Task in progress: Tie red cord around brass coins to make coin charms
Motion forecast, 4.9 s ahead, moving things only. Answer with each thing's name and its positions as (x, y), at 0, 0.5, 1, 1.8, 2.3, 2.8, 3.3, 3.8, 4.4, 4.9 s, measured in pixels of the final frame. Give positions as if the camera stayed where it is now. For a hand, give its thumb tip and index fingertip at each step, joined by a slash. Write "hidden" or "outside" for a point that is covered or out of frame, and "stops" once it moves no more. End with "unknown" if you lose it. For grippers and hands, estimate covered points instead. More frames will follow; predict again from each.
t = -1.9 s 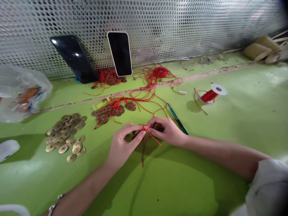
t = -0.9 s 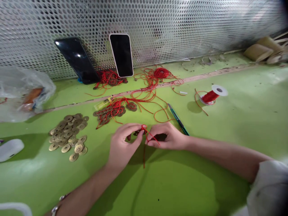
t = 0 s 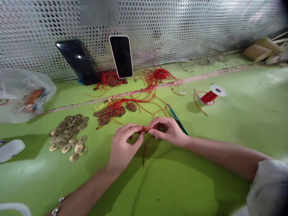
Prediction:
left hand: (142, 132)/(144, 131) (142, 132)/(144, 130) (143, 133)/(146, 131) (143, 133)/(146, 132) (144, 133)/(147, 133) (148, 136)/(148, 135) (143, 131)/(143, 130) (141, 129)/(141, 129) (140, 129)/(141, 129) (145, 134)/(146, 136)
right hand: (149, 133)/(150, 130) (147, 137)/(148, 135) (149, 136)/(151, 137) (150, 139)/(152, 140) (148, 134)/(150, 134) (148, 133)/(150, 134) (147, 133)/(148, 133) (158, 133)/(159, 134) (155, 133)/(155, 132) (149, 130)/(149, 130)

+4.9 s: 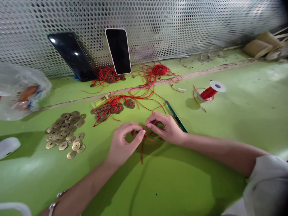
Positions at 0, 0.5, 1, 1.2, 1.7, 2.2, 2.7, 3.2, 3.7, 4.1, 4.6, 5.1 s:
brass coin charm with red cord: (140, 132) (140, 130) (143, 131) (144, 134) (146, 130) (147, 131) (146, 132) (147, 132) (148, 132) (148, 128) (146, 129) (146, 133)
left hand: (143, 130)/(144, 133) (140, 128)/(144, 131) (141, 130)/(142, 134) (141, 132)/(140, 136) (141, 131)/(143, 132) (139, 130)/(146, 126) (139, 132)/(143, 133) (141, 132)/(144, 132) (140, 132)/(144, 133) (124, 129)/(121, 133) (141, 131)/(143, 132) (141, 133)/(143, 134)
right hand: (147, 127)/(147, 127) (150, 123)/(146, 121) (145, 136)/(142, 130) (146, 136)/(144, 134) (147, 132)/(148, 132) (148, 134)/(148, 133) (148, 135)/(149, 135) (149, 134)/(152, 135) (150, 133)/(152, 134) (150, 131)/(152, 132) (147, 132)/(149, 131) (146, 137)/(149, 136)

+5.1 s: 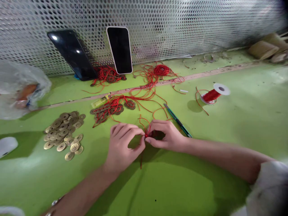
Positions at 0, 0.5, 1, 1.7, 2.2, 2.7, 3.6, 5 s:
brass coin charm with red cord: (147, 136) (147, 134) (146, 136) (143, 133) (134, 130) (133, 133) (117, 128) (135, 134)
left hand: (141, 136)/(143, 137) (141, 137)/(144, 135) (141, 137)/(142, 139) (147, 135)/(149, 127) (139, 128)/(142, 125) (139, 130)/(142, 134) (121, 121)/(126, 121) (146, 132)/(142, 128)
right hand: (146, 140)/(149, 139) (147, 138)/(148, 136) (146, 139)/(147, 137) (147, 136)/(148, 129) (156, 131)/(150, 130) (152, 136)/(140, 127) (131, 156)/(130, 158) (149, 134)/(138, 117)

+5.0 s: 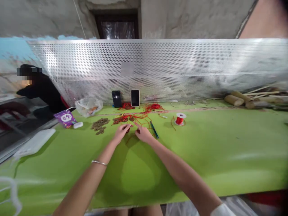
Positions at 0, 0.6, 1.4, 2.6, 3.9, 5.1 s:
left hand: (132, 125)/(133, 128) (132, 128)/(134, 130) (129, 127)/(132, 128) (130, 129)/(133, 129) stops
right hand: (136, 132)/(133, 123) (133, 134)/(131, 135) (128, 132)/(127, 133) (133, 130)/(132, 131) (133, 131)/(134, 133) (134, 132)/(135, 133)

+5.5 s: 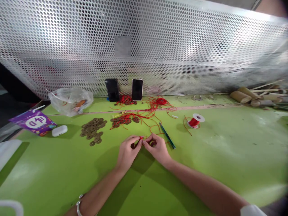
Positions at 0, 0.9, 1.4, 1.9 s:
right hand: (143, 142)/(146, 144) (143, 141)/(144, 138) stops

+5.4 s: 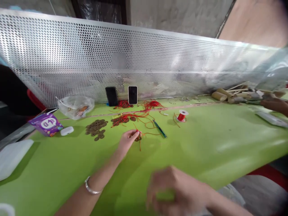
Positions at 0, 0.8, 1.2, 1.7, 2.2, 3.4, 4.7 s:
brass coin charm with red cord: (138, 136) (137, 135) (142, 139) (144, 141) (143, 140) (141, 137) (144, 140)
left hand: (140, 132)/(141, 134) (138, 131)/(138, 134) (145, 138)/(146, 142) (146, 138)/(146, 144) (144, 138)/(145, 141) (142, 136)/(143, 137) (145, 138)/(146, 141)
right hand: (154, 177)/(147, 181) (144, 132)/(143, 137) (143, 134)/(144, 137) (143, 135)/(145, 138) (144, 132)/(146, 135) (145, 133)/(147, 137) (145, 136)/(145, 139)

